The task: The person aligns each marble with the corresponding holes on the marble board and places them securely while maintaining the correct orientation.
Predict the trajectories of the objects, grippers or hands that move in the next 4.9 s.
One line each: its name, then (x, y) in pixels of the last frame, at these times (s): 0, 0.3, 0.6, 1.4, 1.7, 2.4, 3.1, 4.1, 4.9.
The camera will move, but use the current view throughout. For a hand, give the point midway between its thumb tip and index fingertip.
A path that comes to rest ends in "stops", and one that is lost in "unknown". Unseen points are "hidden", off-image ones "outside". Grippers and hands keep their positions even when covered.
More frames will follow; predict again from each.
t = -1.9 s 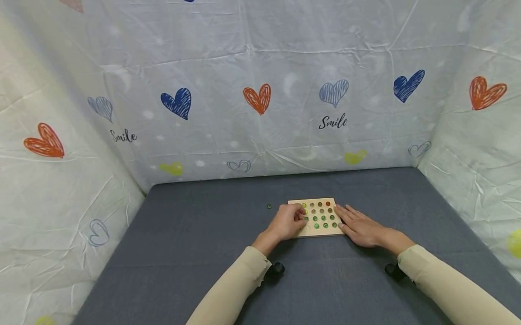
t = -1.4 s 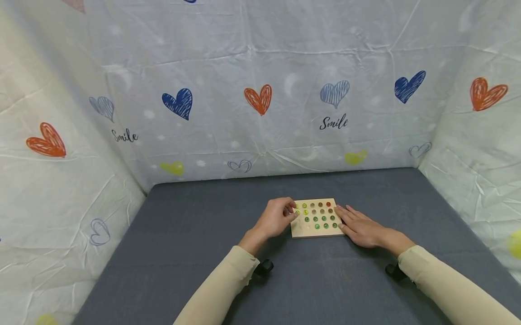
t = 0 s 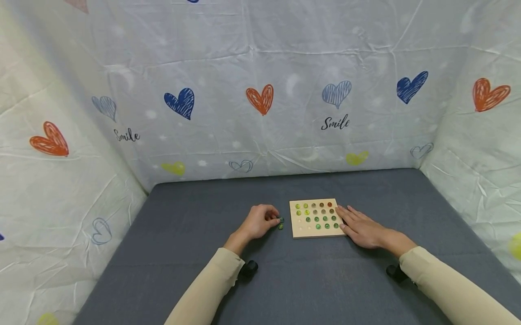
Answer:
green glass marble: (282, 220) (282, 220) (282, 220) (281, 217) (280, 216) (287, 217) (298, 223) (309, 226) (309, 226)
left hand: (264, 216) (266, 216) (267, 217) (266, 215) (266, 214) (273, 215) (285, 221) (294, 224) (277, 217)

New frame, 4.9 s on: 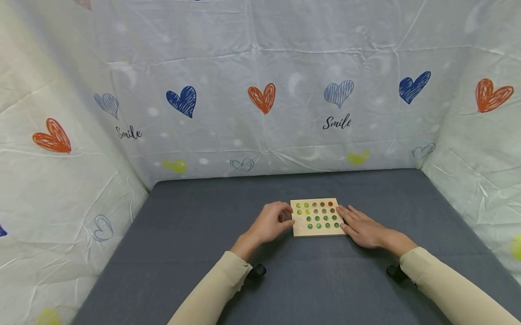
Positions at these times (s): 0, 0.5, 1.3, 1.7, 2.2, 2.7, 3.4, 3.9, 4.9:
yellow-green glass marble: (281, 225) (281, 225) (281, 225) (281, 224) (281, 226) (281, 225) (289, 221) (294, 219) (300, 219)
left hand: (278, 216) (268, 217) (267, 222) (267, 224) (267, 224) (267, 223) (275, 220) (281, 218) (282, 217)

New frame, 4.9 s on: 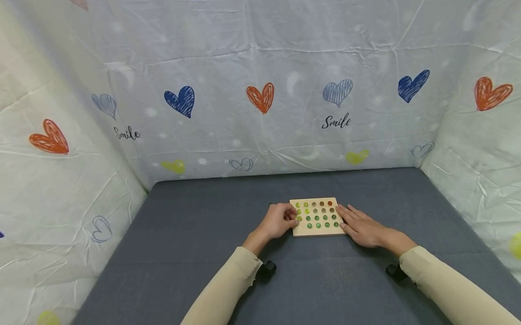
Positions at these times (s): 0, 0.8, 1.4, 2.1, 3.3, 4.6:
left hand: (282, 217) (259, 210) (253, 208) (254, 206) (256, 204) (259, 206)

